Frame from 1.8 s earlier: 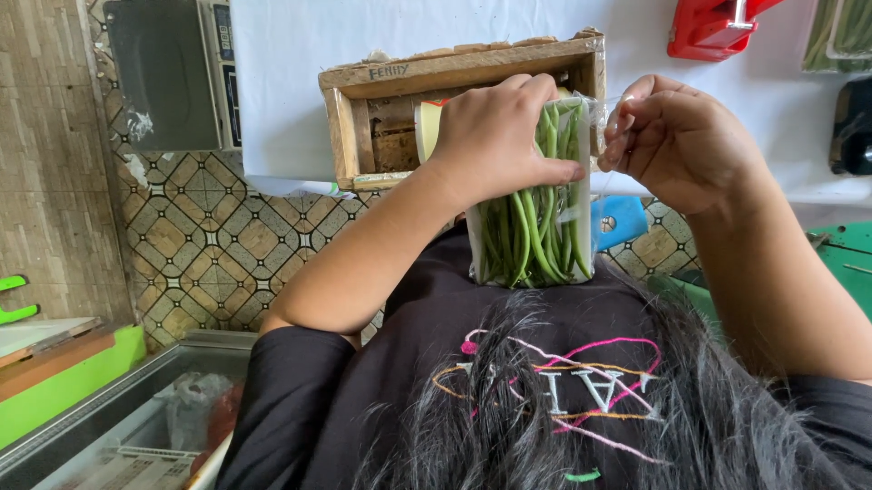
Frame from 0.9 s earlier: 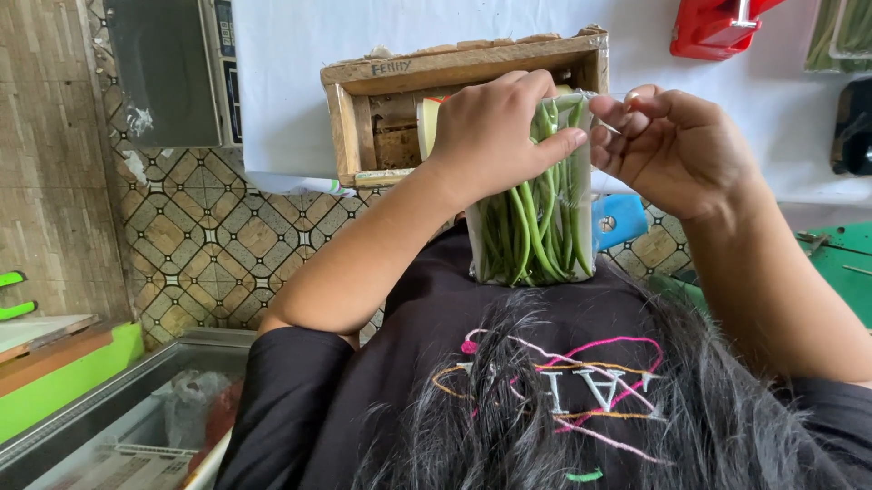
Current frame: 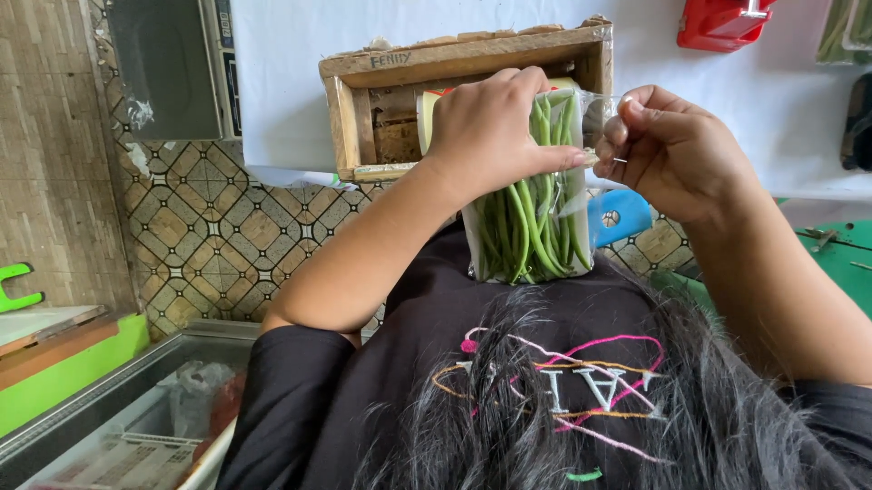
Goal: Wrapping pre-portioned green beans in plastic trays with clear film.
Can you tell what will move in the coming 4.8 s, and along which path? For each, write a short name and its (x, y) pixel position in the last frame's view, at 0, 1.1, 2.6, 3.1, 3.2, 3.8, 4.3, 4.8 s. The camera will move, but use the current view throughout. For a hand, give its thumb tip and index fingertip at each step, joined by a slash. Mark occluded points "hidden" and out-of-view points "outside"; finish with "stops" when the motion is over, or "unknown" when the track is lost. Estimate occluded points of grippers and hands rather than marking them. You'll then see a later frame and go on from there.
film-wrapped tray of green beans: (526, 188) (524, 188) (546, 187) (541, 193) (539, 196) (518, 177) (582, 84) (597, 169)
left hand: (589, 160)/(539, 99) (597, 169)/(540, 94) (617, 168)/(573, 77) (595, 136)/(569, 58) (589, 116)/(562, 39) (543, 59)/(502, 116) (452, 126)/(488, 104) (536, 116)/(540, 119)
right hand: (625, 111)/(629, 114) (626, 102)/(623, 106) (602, 88)/(606, 104) (561, 112)/(540, 108) (560, 114)/(534, 114) (559, 132)/(512, 142) (723, 18)/(619, 6) (656, 40)/(590, 96)

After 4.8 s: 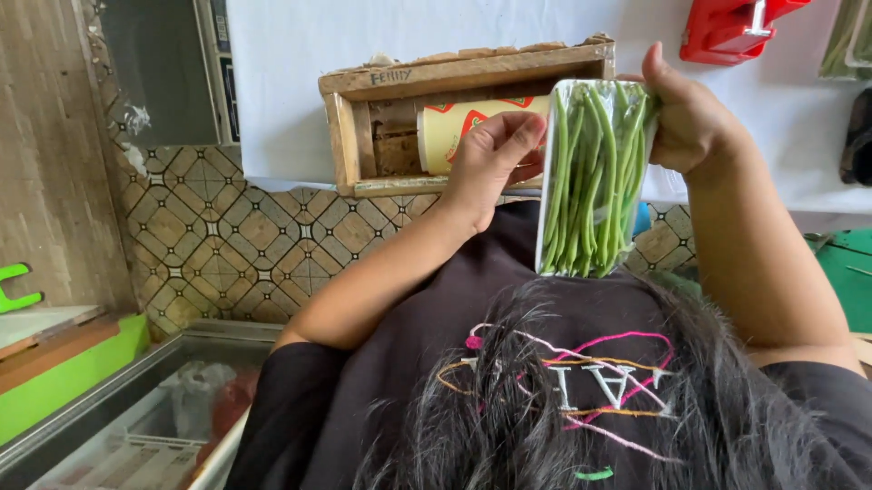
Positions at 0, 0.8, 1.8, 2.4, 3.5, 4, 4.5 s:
film-wrapped tray of green beans: (595, 177) (592, 187) (589, 188) (591, 192) (538, 152) (529, 157) (513, 170)
left hand: (536, 126)/(539, 129) (513, 124)/(514, 136) (508, 104)/(515, 120) (572, 114)/(577, 98) (459, 103)/(463, 95) (452, 118)/(447, 103) (440, 127)/(441, 109)
right hand: (655, 50)/(588, 104) (641, 80)/(590, 109) (634, 79)/(587, 110) (634, 80)/(588, 112) (616, 101)/(629, 97) (602, 102)/(611, 102) (611, 97)/(609, 108)

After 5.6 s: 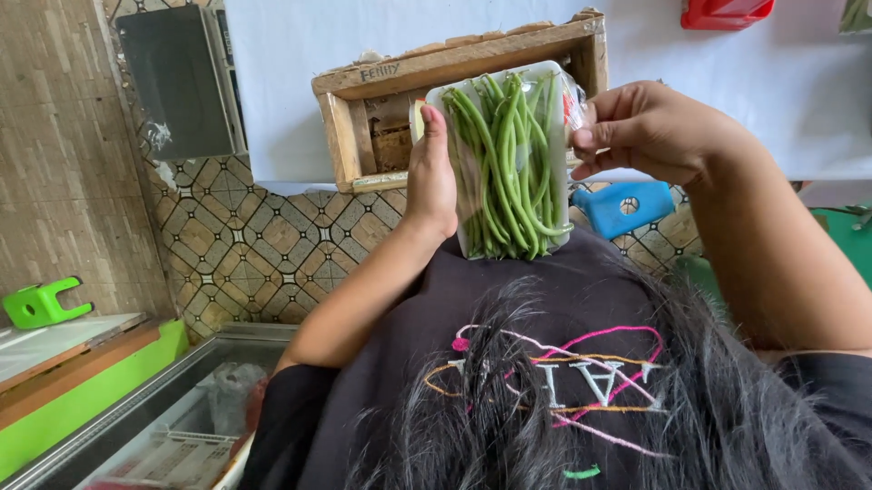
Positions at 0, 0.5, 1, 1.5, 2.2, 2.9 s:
left hand: (425, 113)/(433, 103) (419, 115)/(427, 107) (422, 117)/(429, 111) (422, 117)/(433, 103) (433, 130)/(450, 175) (435, 113)/(452, 102)
right hand: (584, 139)/(578, 145) (592, 114)/(589, 121) (581, 98)/(584, 109) (575, 97)/(570, 122) (603, 63)/(595, 85) (531, 99)/(533, 103)

